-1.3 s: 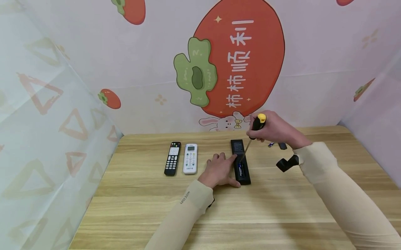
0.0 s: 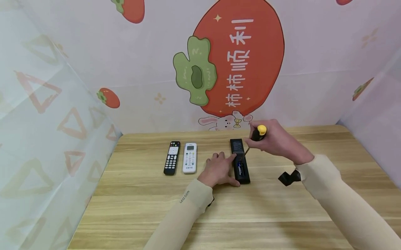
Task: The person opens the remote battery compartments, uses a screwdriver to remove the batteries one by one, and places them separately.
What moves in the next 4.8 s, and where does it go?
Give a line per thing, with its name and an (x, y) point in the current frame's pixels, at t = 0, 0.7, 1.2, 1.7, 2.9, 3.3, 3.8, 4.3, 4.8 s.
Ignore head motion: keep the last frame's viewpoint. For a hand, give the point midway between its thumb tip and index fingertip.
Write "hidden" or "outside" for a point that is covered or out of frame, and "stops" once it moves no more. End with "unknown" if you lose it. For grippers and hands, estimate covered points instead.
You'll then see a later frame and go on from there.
black and yellow screwdriver: (251, 144) (266, 148) (268, 151) (266, 151) (261, 147) (257, 149) (252, 145) (252, 142) (252, 138)
small blue and silver battery: (240, 169) (240, 169) (240, 169) (240, 169) (240, 169) (240, 169) (240, 169) (240, 169) (228, 146)
right hand: (247, 143) (262, 149) (268, 153) (266, 155) (258, 145) (253, 148) (248, 145) (249, 137) (249, 131)

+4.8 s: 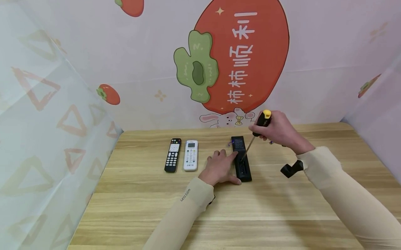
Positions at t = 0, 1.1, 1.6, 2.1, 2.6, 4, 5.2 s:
black and yellow screwdriver: (254, 136) (257, 138) (262, 137) (267, 137) (271, 137) (301, 143) (318, 156)
small blue and silver battery: (229, 144) (193, 131) stops
right hand: (251, 129) (253, 131) (259, 129) (263, 128) (268, 128) (293, 135) (304, 148)

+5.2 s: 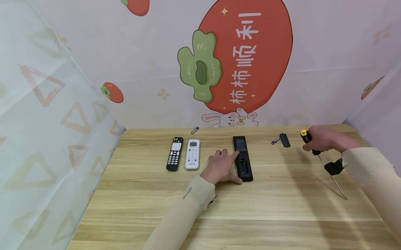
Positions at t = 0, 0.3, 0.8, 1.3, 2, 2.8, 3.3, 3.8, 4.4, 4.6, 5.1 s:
black and yellow screwdriver: (320, 157) (321, 158) (320, 160) (320, 162) (320, 165) stops

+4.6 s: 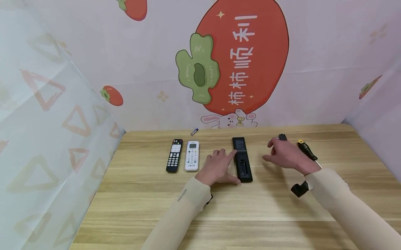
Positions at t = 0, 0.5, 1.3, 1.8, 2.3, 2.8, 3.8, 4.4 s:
long black remote with open battery compartment: (242, 160) (242, 160) (242, 159) (256, 152) (266, 149) stops
left hand: (236, 167) (226, 168) (217, 170) (214, 169) (213, 169) (214, 170) (214, 170) (207, 162)
right hand: (264, 153) (246, 158) (240, 159) (253, 151) (263, 149) (262, 148) (262, 149) (260, 151)

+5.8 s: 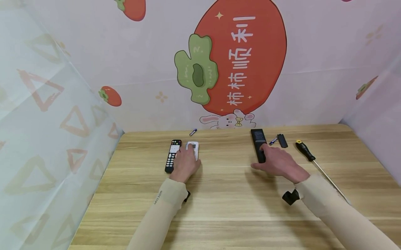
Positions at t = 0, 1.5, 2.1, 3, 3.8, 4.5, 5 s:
white remote: (191, 156) (228, 163) (233, 173) (237, 175) stops
left hand: (191, 154) (222, 163) (228, 173) (232, 175) (231, 173) (228, 174) (227, 174)
right hand: (254, 159) (249, 162) (243, 172) (241, 177) (244, 173) stops

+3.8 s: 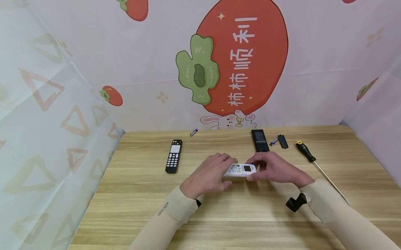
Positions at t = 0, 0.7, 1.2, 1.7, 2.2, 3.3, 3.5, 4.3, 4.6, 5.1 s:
white remote: (239, 170) (238, 171) (238, 172) (238, 172) (238, 171) (239, 171) (239, 171) (233, 163) stops
left hand: (232, 174) (228, 174) (227, 174) (227, 174) (227, 174) (232, 173) (232, 173) (226, 166) (226, 164) (229, 166)
right hand: (244, 173) (246, 174) (246, 175) (243, 176) (242, 175) (243, 170) (242, 170) (243, 164) (242, 160) (242, 152)

